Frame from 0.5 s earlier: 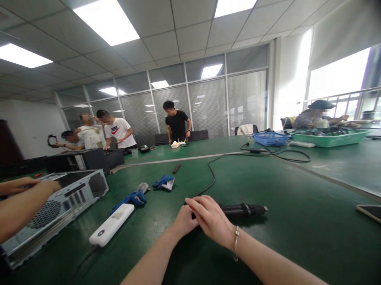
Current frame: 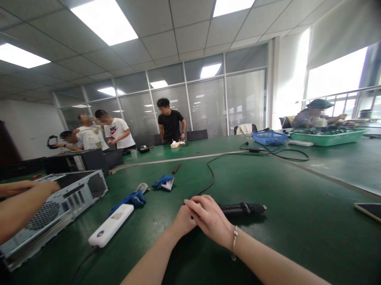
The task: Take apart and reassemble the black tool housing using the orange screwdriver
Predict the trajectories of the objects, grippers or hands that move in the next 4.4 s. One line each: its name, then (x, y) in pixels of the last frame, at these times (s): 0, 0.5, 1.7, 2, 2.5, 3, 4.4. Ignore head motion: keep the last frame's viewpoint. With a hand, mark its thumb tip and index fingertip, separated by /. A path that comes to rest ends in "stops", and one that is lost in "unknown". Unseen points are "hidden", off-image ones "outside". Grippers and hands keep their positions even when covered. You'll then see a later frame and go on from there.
orange-handled screwdriver: (193, 206) (193, 206) (194, 206) (194, 209) (197, 206) (203, 243) (220, 241)
left hand: (199, 215)/(205, 213) (202, 218)/(206, 216) (201, 218)/(205, 217) (200, 217)/(204, 216) (202, 218)/(205, 215) (204, 222)/(207, 205) (196, 207)/(199, 201)
right hand: (195, 211)/(184, 201) (197, 209)/(187, 198) (197, 210)/(188, 199) (197, 211)/(187, 198) (202, 213)/(194, 200) (213, 244)/(197, 239) unknown

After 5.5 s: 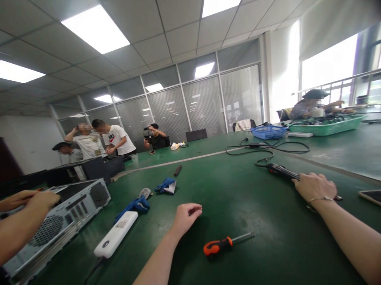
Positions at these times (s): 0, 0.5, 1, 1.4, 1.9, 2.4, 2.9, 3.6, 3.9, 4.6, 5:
black housing cover: (288, 173) (288, 171) (287, 171) (285, 166) (264, 180) (230, 195) (221, 215) (224, 219) stops
black corded electric tool body: (295, 178) (297, 176) (295, 177) (300, 180) (300, 180) (300, 180) (300, 180) (300, 180) (301, 182) (235, 196) (231, 202)
left hand: (201, 212)/(204, 209) (201, 210)/(204, 208) (202, 212)/(205, 211) (202, 212)/(205, 211) (202, 213)/(205, 211) (201, 212)/(201, 204) (210, 232)/(208, 208) (209, 232)/(209, 217) (209, 233)/(208, 209) (209, 232)/(209, 213) (209, 234)/(208, 214)
right hand: (294, 180)/(298, 182) (294, 178)/(300, 179) (293, 177)/(297, 178) (290, 170)/(294, 170) (273, 184)/(272, 181) (243, 201)/(235, 193) (238, 219)/(227, 210) (291, 179)/(303, 169) (301, 185)/(309, 184) (245, 202)/(239, 193) (240, 209)/(231, 196)

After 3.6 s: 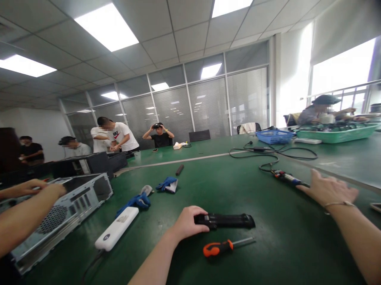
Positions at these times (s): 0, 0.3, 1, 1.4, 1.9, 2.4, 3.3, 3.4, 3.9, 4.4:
black housing cover: (225, 221) (224, 220) (224, 221) (223, 222) (220, 206) (219, 202) (218, 202) (218, 203) (219, 205) (220, 208)
black corded electric tool body: (307, 187) (309, 188) (239, 198) (235, 203) (233, 210) (231, 207) (227, 207) (227, 208) (227, 209) (229, 210)
left hand: (210, 232)/(210, 217) (209, 233)/(209, 210) (209, 233)/(210, 213) (209, 234)/(209, 214) (204, 213)/(207, 201) (203, 208)/(206, 197) (199, 207)/(204, 197) (200, 208)/(204, 197) (206, 216)/(206, 201) (206, 218)/(207, 205)
right hand: (296, 185)/(310, 176) (307, 192)/(314, 192) (247, 205)/(241, 195) (241, 212)/(233, 198) (235, 215)/(226, 201) (232, 205)/(225, 198) (231, 207)/(224, 200) (231, 207)/(224, 200) (234, 212)/(228, 201) (224, 261)/(215, 242)

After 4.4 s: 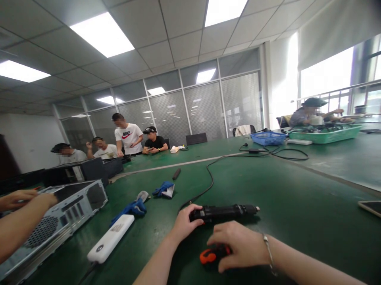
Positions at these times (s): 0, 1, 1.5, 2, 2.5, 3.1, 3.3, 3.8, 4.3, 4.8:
orange-handled screwdriver: (218, 253) (204, 208) (201, 205) (202, 209) (204, 206) (207, 207) (206, 202) (206, 203) (212, 195) (207, 196)
black housing cover: (217, 212) (233, 209) (232, 209) (233, 209) (208, 213) (205, 214) (207, 213) (211, 213) stops
black corded electric tool body: (224, 215) (239, 210) (238, 211) (238, 210) (238, 211) (238, 210) (238, 210) (237, 211) (225, 214) (240, 213)
right hand: (221, 268)/(212, 248) (207, 213)/(198, 201) (207, 211)/(197, 197) (206, 213)/(197, 200) (207, 210)/(199, 197) (207, 211)/(201, 198) (209, 209)/(201, 194) (209, 208)/(203, 190) (212, 199)/(211, 182) (208, 199)/(201, 184)

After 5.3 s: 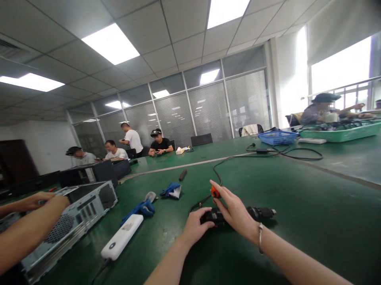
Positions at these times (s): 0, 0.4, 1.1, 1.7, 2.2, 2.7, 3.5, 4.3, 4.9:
orange-handled screwdriver: (214, 196) (216, 197) (211, 203) (203, 203) (199, 214) (199, 213) hidden hidden (206, 220)
black housing cover: (220, 216) (220, 216) (221, 214) (220, 215) (236, 213) (236, 214) (234, 212) (236, 212) (237, 212)
black corded electric tool body: (248, 214) (250, 214) (245, 214) (242, 216) stops
left hand: (213, 225)/(214, 210) (213, 225)/(215, 209) (212, 227)/(215, 212) (212, 226)/(214, 216) (208, 223)/(212, 220) (209, 224)/(212, 220) (209, 222)/(213, 214) stops
right hand: (218, 198)/(211, 181) (219, 200)/(211, 182) (214, 210)/(210, 193) (208, 209)/(201, 191) (202, 214)/(192, 201) (204, 216)/(192, 205) (205, 216)/(192, 207) (205, 216)/(191, 207) (211, 229)/(196, 213)

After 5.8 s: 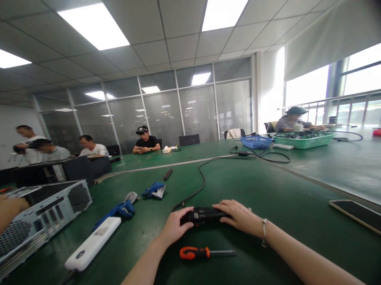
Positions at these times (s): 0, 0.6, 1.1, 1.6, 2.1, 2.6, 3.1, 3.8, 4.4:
orange-handled screwdriver: (206, 253) (206, 253) (206, 253) (203, 240) (204, 238) (204, 247) (205, 248) stops
black housing cover: (207, 214) (225, 196) (269, 181) (272, 181) (276, 181) (276, 181) (277, 181) (273, 177) (242, 188)
black corded electric tool body: (215, 218) (232, 200) (275, 188) (278, 188) (281, 187) stops
left hand: (192, 227)/(195, 209) (187, 217)/(189, 208) (189, 222)/(191, 216) (199, 239)/(198, 228) (199, 241)/(198, 230) (198, 256)/(197, 246) (198, 259)/(198, 248) (198, 257)/(198, 248) (190, 219)/(192, 220)
right hand: (222, 220)/(213, 208) (235, 200)/(232, 195) (274, 188)/(278, 193) unknown

